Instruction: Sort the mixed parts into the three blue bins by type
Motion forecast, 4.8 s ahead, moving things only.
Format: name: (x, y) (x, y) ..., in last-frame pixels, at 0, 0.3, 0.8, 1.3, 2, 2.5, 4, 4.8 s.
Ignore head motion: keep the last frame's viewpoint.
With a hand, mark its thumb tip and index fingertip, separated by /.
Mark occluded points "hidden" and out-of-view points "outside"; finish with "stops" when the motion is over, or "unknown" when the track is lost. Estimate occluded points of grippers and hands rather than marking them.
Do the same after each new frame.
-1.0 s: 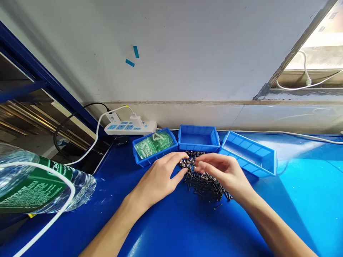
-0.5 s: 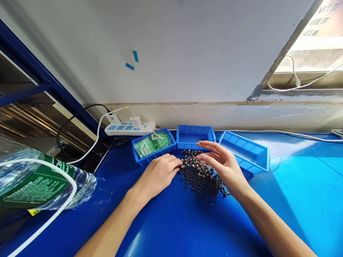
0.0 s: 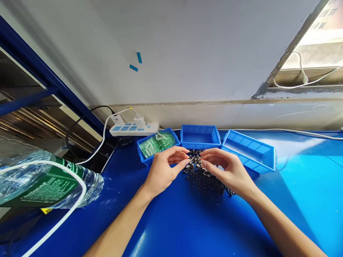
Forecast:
small metal part: (191, 158) (196, 164) (197, 166) (214, 151) hidden hidden (241, 147) (241, 147)
black screw: hidden hidden hidden hidden hidden (183, 168) (192, 173) hidden
left hand: (191, 161)/(189, 155) (195, 165)/(191, 151) (199, 166)/(191, 152) (188, 165)/(188, 165) (181, 169)/(183, 172) (178, 171)/(183, 171) (191, 173)/(181, 161) (184, 172)/(185, 170)
right hand: (200, 162)/(198, 158) (198, 165)/(196, 161) (195, 170)/(194, 165) (214, 153)/(213, 154) (216, 150)/(213, 152) (211, 155)/(206, 157) (195, 176)/(190, 174) (213, 148)/(209, 141)

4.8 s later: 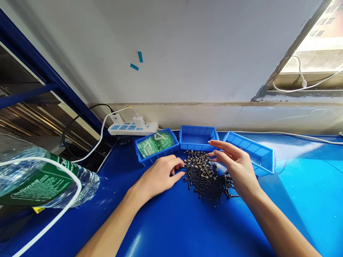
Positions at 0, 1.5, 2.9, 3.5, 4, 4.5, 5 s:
pile of mixed screws and metal parts: (205, 176) (202, 173) (200, 171) stops
black screw: hidden hidden (182, 165) (184, 159) (194, 167) (221, 145) (196, 138)
left hand: (182, 173)/(183, 171) (176, 161)/(176, 166) (182, 166)/(181, 171) (185, 161)/(183, 160) (192, 169)/(187, 163) (182, 171)/(183, 172) (175, 171)/(178, 169)
right hand: (211, 149)/(208, 142) (196, 193)/(191, 167) (215, 162)/(208, 158) (195, 161)/(189, 158) (196, 168)/(192, 167) (223, 146)/(218, 144) (214, 152)/(210, 151)

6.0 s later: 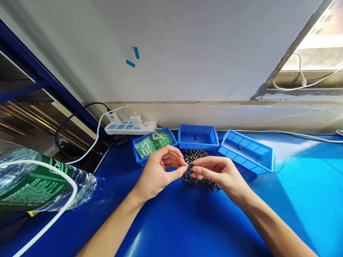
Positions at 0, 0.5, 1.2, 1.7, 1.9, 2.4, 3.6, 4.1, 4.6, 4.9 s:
black screw: (190, 166) (194, 154) (199, 139) (199, 139) (199, 139) hidden hidden hidden hidden hidden
black screw: hidden hidden (179, 169) (188, 168) (190, 169) hidden hidden hidden hidden hidden
black screw: hidden hidden hidden hidden hidden (179, 171) (191, 169) hidden hidden hidden
left hand: (190, 169)/(182, 160) (177, 170)/(180, 171) (176, 170)/(177, 171) (191, 169)/(183, 167) (192, 170)/(185, 169) (177, 171)/(176, 174) (193, 169)/(185, 168) (181, 170)/(186, 174) (181, 172)/(183, 173) (180, 172)/(181, 176)
right hand: (194, 170)/(191, 165) (203, 154)/(202, 139) (198, 159)/(195, 161) (189, 175)/(185, 170) (192, 173)/(189, 170) (202, 152)/(200, 139) (193, 171)/(191, 167) (202, 155)/(201, 139) (200, 159)/(197, 149) (200, 159)/(197, 150)

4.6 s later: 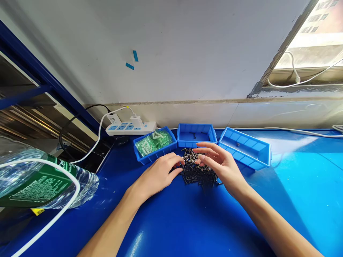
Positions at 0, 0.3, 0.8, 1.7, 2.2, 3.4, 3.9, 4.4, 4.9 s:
black screw: hidden hidden (180, 167) (188, 165) hidden hidden hidden hidden hidden
left hand: (181, 169)/(183, 170) (180, 170)/(181, 173) (175, 169)/(177, 171) (185, 164)/(184, 169) (180, 171)/(180, 171) (185, 164)/(184, 166) (187, 170)/(186, 169) (178, 168)/(179, 171) (183, 160)/(182, 160)
right hand: (198, 155)/(195, 146) (198, 155)/(195, 147) (198, 154)/(195, 148) (189, 169)/(188, 167) (198, 149)/(194, 143) (191, 166)/(188, 163) (191, 169)/(189, 167) (198, 155)/(195, 147) (190, 167)/(187, 160)

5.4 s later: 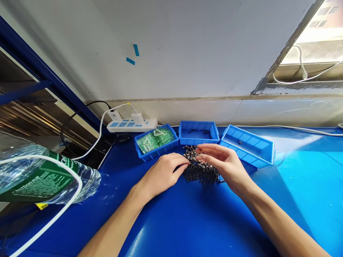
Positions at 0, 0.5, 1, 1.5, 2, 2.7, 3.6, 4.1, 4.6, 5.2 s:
black screw: hidden hidden hidden hidden hidden hidden hidden (180, 159) (186, 166) (190, 168)
left hand: (187, 165)/(192, 166) (181, 164)/(188, 165) (182, 161)/(184, 164) (186, 160)/(188, 164) (185, 178)/(182, 171) (178, 168)/(177, 174) (178, 167)/(180, 166) (175, 162)/(177, 163) (185, 166)/(178, 159) (188, 170)/(183, 161)
right hand: (197, 157)/(195, 149) (200, 154)/(200, 138) (201, 152)/(200, 142) (190, 168)/(191, 162) (194, 162)/(192, 147) (200, 155)/(198, 142) (200, 156)/(197, 146) (199, 154)/(197, 148) (192, 168)/(190, 169) (189, 171)/(192, 170)

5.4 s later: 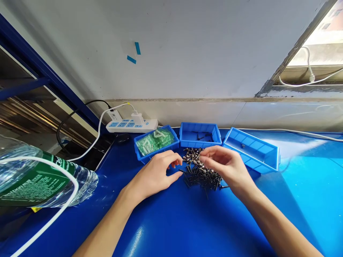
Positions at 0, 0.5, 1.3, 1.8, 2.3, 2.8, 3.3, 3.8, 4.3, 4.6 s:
black screw: hidden (182, 162) (199, 158) hidden hidden hidden hidden hidden hidden hidden
black screw: hidden hidden hidden (187, 174) (192, 168) hidden hidden hidden hidden hidden
black screw: hidden hidden hidden hidden hidden hidden (187, 166) (192, 169) (200, 160) hidden
left hand: (181, 172)/(182, 168) (179, 163)/(179, 168) (188, 175)/(190, 173) (182, 175)/(186, 177) (190, 169)/(186, 168) (184, 169)/(191, 171) (184, 166)/(185, 171) (189, 168)/(185, 165) (189, 172)/(191, 172) (187, 170)/(190, 172)
right hand: (198, 159)/(200, 156) (207, 152)/(204, 148) (200, 161)/(198, 154) (209, 152)/(206, 139) (191, 174)/(190, 170) (205, 157)/(210, 130) (202, 158)/(199, 146) (194, 172)/(192, 170) (199, 163)/(199, 157) (203, 157)/(204, 137)

